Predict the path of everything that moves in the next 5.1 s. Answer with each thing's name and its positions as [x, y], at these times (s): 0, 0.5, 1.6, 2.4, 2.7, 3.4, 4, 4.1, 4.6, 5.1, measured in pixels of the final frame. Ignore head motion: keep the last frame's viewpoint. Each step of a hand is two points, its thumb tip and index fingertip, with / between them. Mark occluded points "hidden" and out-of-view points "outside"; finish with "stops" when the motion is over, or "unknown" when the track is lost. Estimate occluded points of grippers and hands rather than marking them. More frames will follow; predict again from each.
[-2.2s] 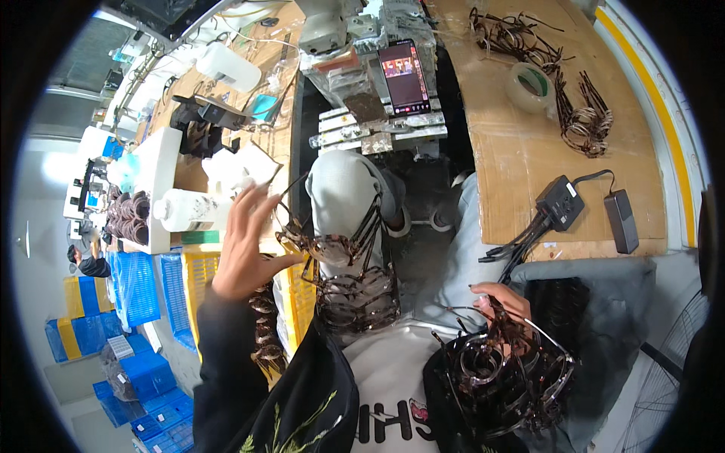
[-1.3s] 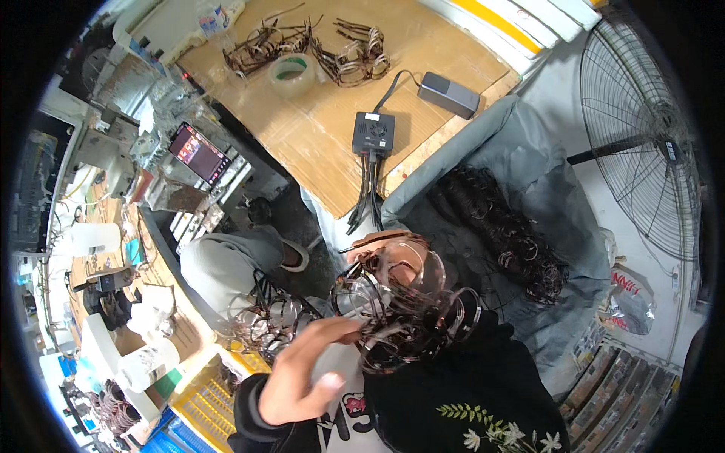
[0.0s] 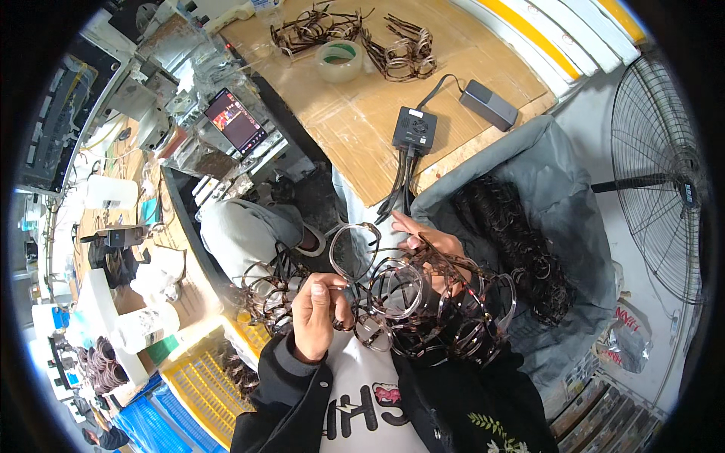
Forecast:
large bunch of brown eyeglass frames: [425, 300] [443, 309] [427, 318] [411, 306] [419, 305] [403, 307] [381, 303] [379, 307] [388, 296] [386, 288]
left hand: [315, 284]/[343, 284] [278, 336]/[258, 321] [330, 256]/[361, 271] [340, 341]/[340, 326] [263, 380]/[255, 343] [297, 364]/[286, 337] [310, 354]/[303, 327] [314, 351]/[307, 326] [341, 302]/[336, 290] [330, 297]/[333, 284]
right hand: [409, 241]/[398, 216] [420, 268]/[404, 233] [398, 284]/[386, 259] [405, 293]/[379, 254] [397, 270]/[391, 245] [389, 276]/[389, 257] [392, 284]/[377, 251] [388, 288]/[373, 254] [378, 295]/[367, 251] [394, 276]/[360, 258]

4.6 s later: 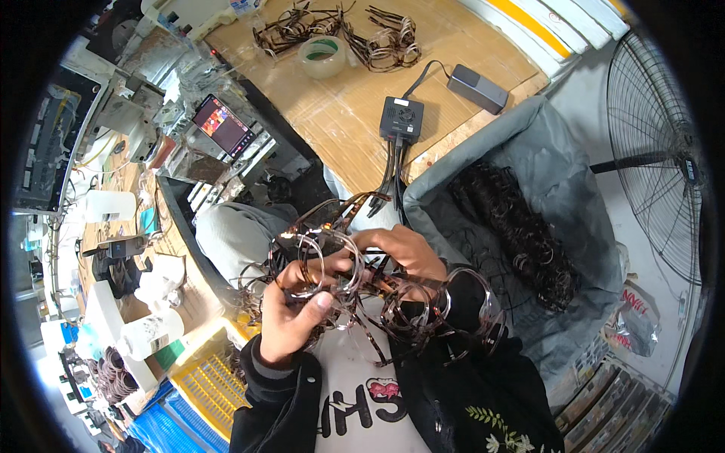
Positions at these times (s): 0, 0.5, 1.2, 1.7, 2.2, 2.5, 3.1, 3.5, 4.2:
large bunch of brown eyeglass frames: [379, 289] [378, 281] [353, 284] [336, 286] [344, 290] [321, 292] [315, 302] [269, 320] [336, 284]
left hand: [331, 297]/[326, 286] [321, 293]/[324, 279] [295, 317]/[297, 300] [331, 366]/[309, 330] [347, 370]/[333, 334] [310, 351]/[310, 320] [309, 372]/[292, 325] [221, 403]/[210, 336] [342, 350]/[320, 300]
right hand: [370, 288]/[358, 245] [384, 269]/[351, 252] [378, 225]/[377, 209] [393, 215]/[393, 197] [405, 197]/[405, 193] [410, 193]/[409, 188] [399, 219]/[386, 197] [414, 207]/[410, 183] [393, 220]/[388, 196]

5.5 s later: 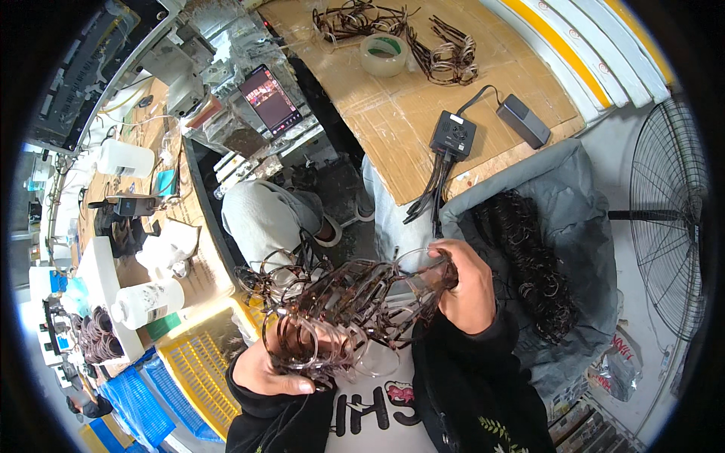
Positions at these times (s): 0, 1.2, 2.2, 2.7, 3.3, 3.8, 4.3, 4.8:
large bunch of brown eyeglass frames: [346, 311] [271, 307] [314, 281] [295, 291] [262, 300] [292, 288] [283, 283] [294, 281]
left hand: [309, 393]/[322, 335] [229, 356]/[240, 290] [283, 312]/[325, 265] [247, 335]/[289, 290] [208, 318]/[255, 284] [222, 306]/[275, 270] [238, 292]/[286, 256] [236, 299]/[298, 256]
right hand: [426, 278]/[437, 249] [496, 291]/[499, 294] [391, 275]/[381, 263] [384, 282]/[397, 261] [451, 277]/[462, 277] [413, 292]/[406, 289] [451, 224]/[452, 214] [381, 265]/[381, 269]

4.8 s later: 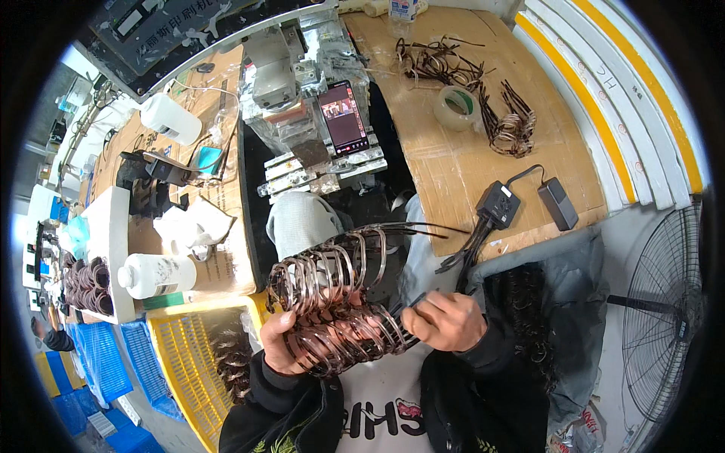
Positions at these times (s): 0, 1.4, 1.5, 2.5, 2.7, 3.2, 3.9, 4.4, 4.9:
large bunch of brown eyeglass frames: [338, 306] [392, 369] [392, 367] [291, 193] [314, 229] [318, 247] [318, 306] [294, 299] [310, 286]
small bunch of brown eyeglass frames: hidden hidden hidden hidden hidden hidden hidden [504, 370] [489, 352]
left hand: [281, 311]/[348, 284] [352, 413]/[391, 366] [350, 412]/[391, 367] [309, 309]/[298, 300] [279, 298]/[288, 290] [248, 274]/[265, 251] [241, 273]/[269, 250] [294, 276]/[282, 254] [330, 258]/[321, 236]
right hand: [416, 308]/[417, 313] [454, 342]/[419, 299] [451, 346]/[408, 303] [327, 214]/[326, 191] [348, 221]/[340, 203] [348, 242]/[337, 232] [347, 292]/[333, 277] [325, 276]/[322, 254] [493, 364]/[491, 373]

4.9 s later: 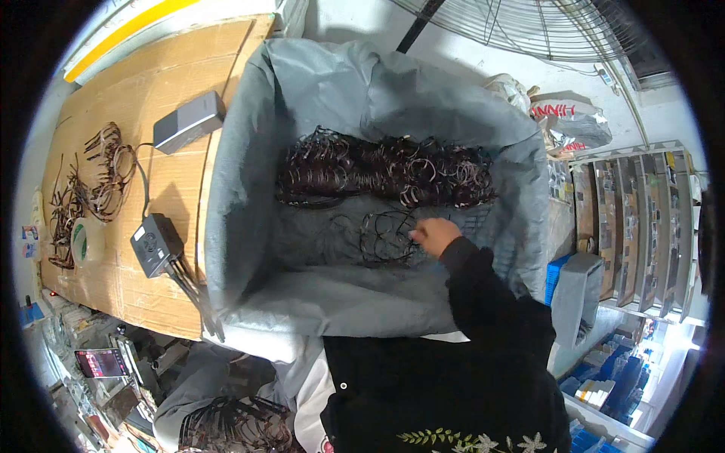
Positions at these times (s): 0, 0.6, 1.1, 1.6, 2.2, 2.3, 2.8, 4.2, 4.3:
large bunch of brown eyeglass frames: [232, 430] [224, 437] [231, 438] [217, 449] stops
small bunch of brown eyeglass frames: [387, 236] [370, 231] [366, 231] [323, 261] [230, 362] [220, 362] [223, 369] [222, 395] [222, 394]
left hand: [199, 427]/[185, 419] [197, 437]/[183, 430] [227, 443]/[212, 434] [310, 406]/[264, 372] [240, 377]/[239, 357] [225, 380]/[226, 359] [228, 390]/[221, 358] [214, 409]/[226, 392] [213, 407]/[225, 390]
right hand: [406, 237]/[418, 239] [348, 243]/[372, 236] [351, 252]/[355, 237] [350, 292]/[331, 251] [249, 364]/[221, 325] [248, 337]/[227, 317] [268, 349]/[266, 345] [257, 343]/[272, 332] [258, 344]/[273, 332]

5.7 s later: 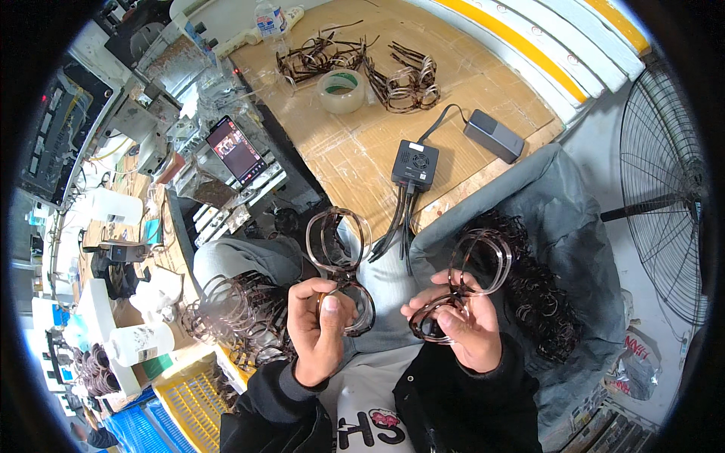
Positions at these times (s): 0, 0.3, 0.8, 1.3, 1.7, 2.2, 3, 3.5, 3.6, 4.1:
small bunch of brown eyeglass frames: [459, 289] [413, 291] [425, 303] [495, 276] [370, 349] [347, 368] [344, 320] [314, 409] [293, 412] [191, 267]
left hand: [329, 296]/[328, 282] [347, 332]/[354, 303] [387, 331]/[391, 316] [252, 367]/[298, 375] [295, 316]/[330, 354] [289, 357]/[307, 354] [348, 358]/[307, 306] [319, 445]/[323, 406] [283, 447]/[275, 401] [162, 253]/[172, 260]
right hand: [447, 314]/[438, 278] [430, 308]/[412, 282] [398, 341]/[406, 295] [467, 309]/[461, 269] [384, 384]/[362, 349] [351, 420]/[318, 375] [359, 381]/[347, 334] [335, 447]/[301, 374] [319, 442]/[296, 373] [192, 241]/[216, 239]

